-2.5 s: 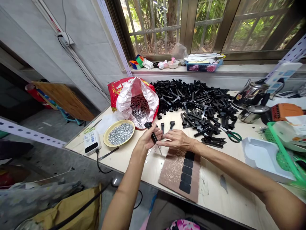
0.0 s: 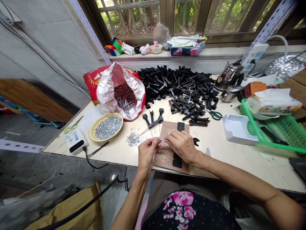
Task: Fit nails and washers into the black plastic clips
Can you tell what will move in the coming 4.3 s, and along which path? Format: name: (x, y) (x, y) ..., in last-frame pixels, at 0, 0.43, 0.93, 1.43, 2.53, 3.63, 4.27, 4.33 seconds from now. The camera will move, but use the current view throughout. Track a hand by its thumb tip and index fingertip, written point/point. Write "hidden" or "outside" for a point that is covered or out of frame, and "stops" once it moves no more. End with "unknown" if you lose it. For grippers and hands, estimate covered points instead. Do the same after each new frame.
black plastic clip with nail: (195, 141) (195, 146) (201, 146) (206, 147) hidden hidden hidden hidden
black plastic clip with nail: (155, 123) (155, 123) (155, 123) (155, 123) (155, 123) (163, 127) (184, 134) (185, 134)
left hand: (160, 138)/(159, 139) (162, 139)/(162, 141) (166, 138)/(166, 137) (165, 138)/(156, 130) (167, 140)/(162, 133) (144, 138)/(145, 139) (148, 134)/(150, 133) (149, 134)/(150, 133)
right hand: (166, 140)/(168, 141) (168, 142)/(170, 144) (175, 141)/(174, 141) (182, 146)/(181, 150) (253, 183)/(245, 178) (156, 127)/(153, 127) (158, 137)/(154, 135) (158, 137)/(155, 135)

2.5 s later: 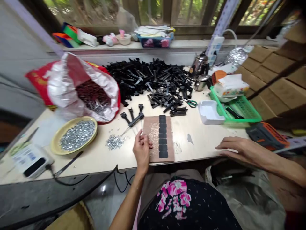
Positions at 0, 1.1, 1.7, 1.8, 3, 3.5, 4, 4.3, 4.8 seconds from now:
black plastic clip with nail: (136, 120) (141, 124) (163, 127) (164, 126) (171, 132) (188, 122) (187, 117) (187, 131) hidden
left hand: (147, 136)/(142, 130) (123, 139)/(126, 140) (125, 134)/(127, 133) (126, 134)/(128, 133) (138, 134)/(138, 134) (143, 130)/(139, 124) (141, 131)/(135, 125) stops
right hand: (221, 154)/(216, 152) (132, 126)/(129, 126) (136, 135)/(132, 134) (137, 135)/(133, 134) (143, 135)/(146, 136) (166, 119)/(164, 120) (167, 125)/(165, 128) (166, 139)/(166, 141) unknown

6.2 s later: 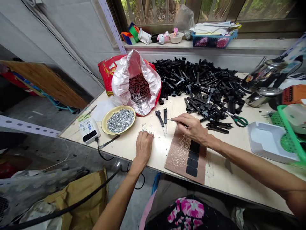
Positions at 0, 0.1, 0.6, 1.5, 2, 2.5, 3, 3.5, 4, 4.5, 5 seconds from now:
black plastic clip with nail: (184, 125) (182, 130) hidden hidden hidden (202, 141) (205, 145) (206, 146) (236, 136) (229, 156) (283, 174)
left hand: (152, 137)/(153, 137) (152, 136)/(153, 137) (153, 133)/(153, 134) (161, 131)/(158, 131) (166, 133)/(163, 130) (168, 132)/(167, 131) (170, 131)/(168, 130) (174, 134)/(172, 132) (182, 136)/(177, 129) (182, 136)/(174, 128) (183, 137)/(174, 128)
right hand: (178, 124)/(171, 121) (176, 128)/(170, 127) (173, 132)/(166, 130) (171, 136)/(165, 131) (174, 136)/(169, 133) (176, 136)/(172, 133) (177, 135)/(176, 134) (179, 136)/(179, 138) (207, 136)/(206, 138) (205, 145)/(204, 149) (237, 176)/(235, 177)

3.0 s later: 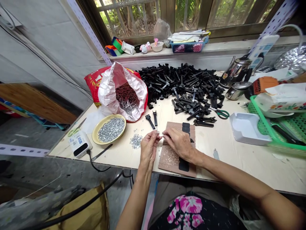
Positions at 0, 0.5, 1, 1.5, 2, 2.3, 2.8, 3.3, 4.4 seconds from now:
black plastic clip with nail: (192, 141) (193, 142) (219, 128) (216, 147) (257, 154) hidden hidden hidden hidden
black plastic clip with nail: (155, 118) (155, 118) (155, 118) (155, 118) (155, 118) (155, 118) (155, 118) (154, 117) (188, 127)
left hand: (158, 133)/(156, 132) (161, 135)/(160, 133) (170, 135)/(166, 130) (169, 135)/(162, 129) (170, 136)/(162, 129) (165, 139)/(162, 134) (147, 141)/(149, 138) (149, 138)/(150, 138) (151, 130)/(151, 131)
right hand: (165, 135)/(164, 134) (167, 136)/(168, 138) (193, 132)/(193, 134) (192, 140)/(192, 145) (219, 163)/(219, 165) (235, 163)/(226, 160) (159, 129)/(161, 130) (155, 125)/(154, 127) (161, 131)/(158, 130)

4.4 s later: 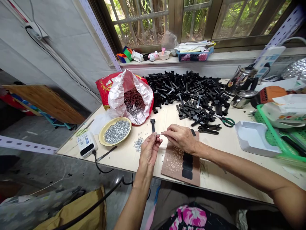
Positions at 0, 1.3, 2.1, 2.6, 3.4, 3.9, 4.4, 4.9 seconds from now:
black plastic clip with nail: (193, 133) (228, 142) (223, 145) hidden hidden hidden hidden hidden
black plastic clip with nail: (153, 125) (153, 125) (153, 125) (153, 125) hidden hidden (197, 143) (199, 145)
left hand: (157, 134)/(156, 135) (176, 139)/(172, 133) (174, 142)/(166, 134) (175, 143)/(168, 135) (151, 144)/(152, 144) (150, 139)/(151, 139) (159, 141)/(159, 140) (163, 142)/(162, 142)
right hand: (166, 135)/(163, 134) (201, 134)/(200, 135) (197, 145)/(196, 149) unknown

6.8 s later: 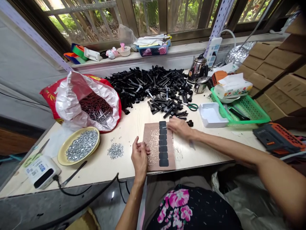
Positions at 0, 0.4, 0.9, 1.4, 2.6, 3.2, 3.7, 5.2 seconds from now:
black plastic clip with nail: (193, 138) (200, 137) hidden hidden hidden hidden hidden hidden
bunch of black plastic clips: hidden hidden hidden hidden (155, 114) (153, 119) (154, 120) (111, 127)
left hand: (144, 143)/(139, 137) (145, 143)/(138, 137) (144, 144)/(140, 138) (144, 141)/(146, 138) (165, 115)/(165, 116) (162, 117)/(160, 116) (163, 119)/(161, 119) (123, 124)/(119, 122)

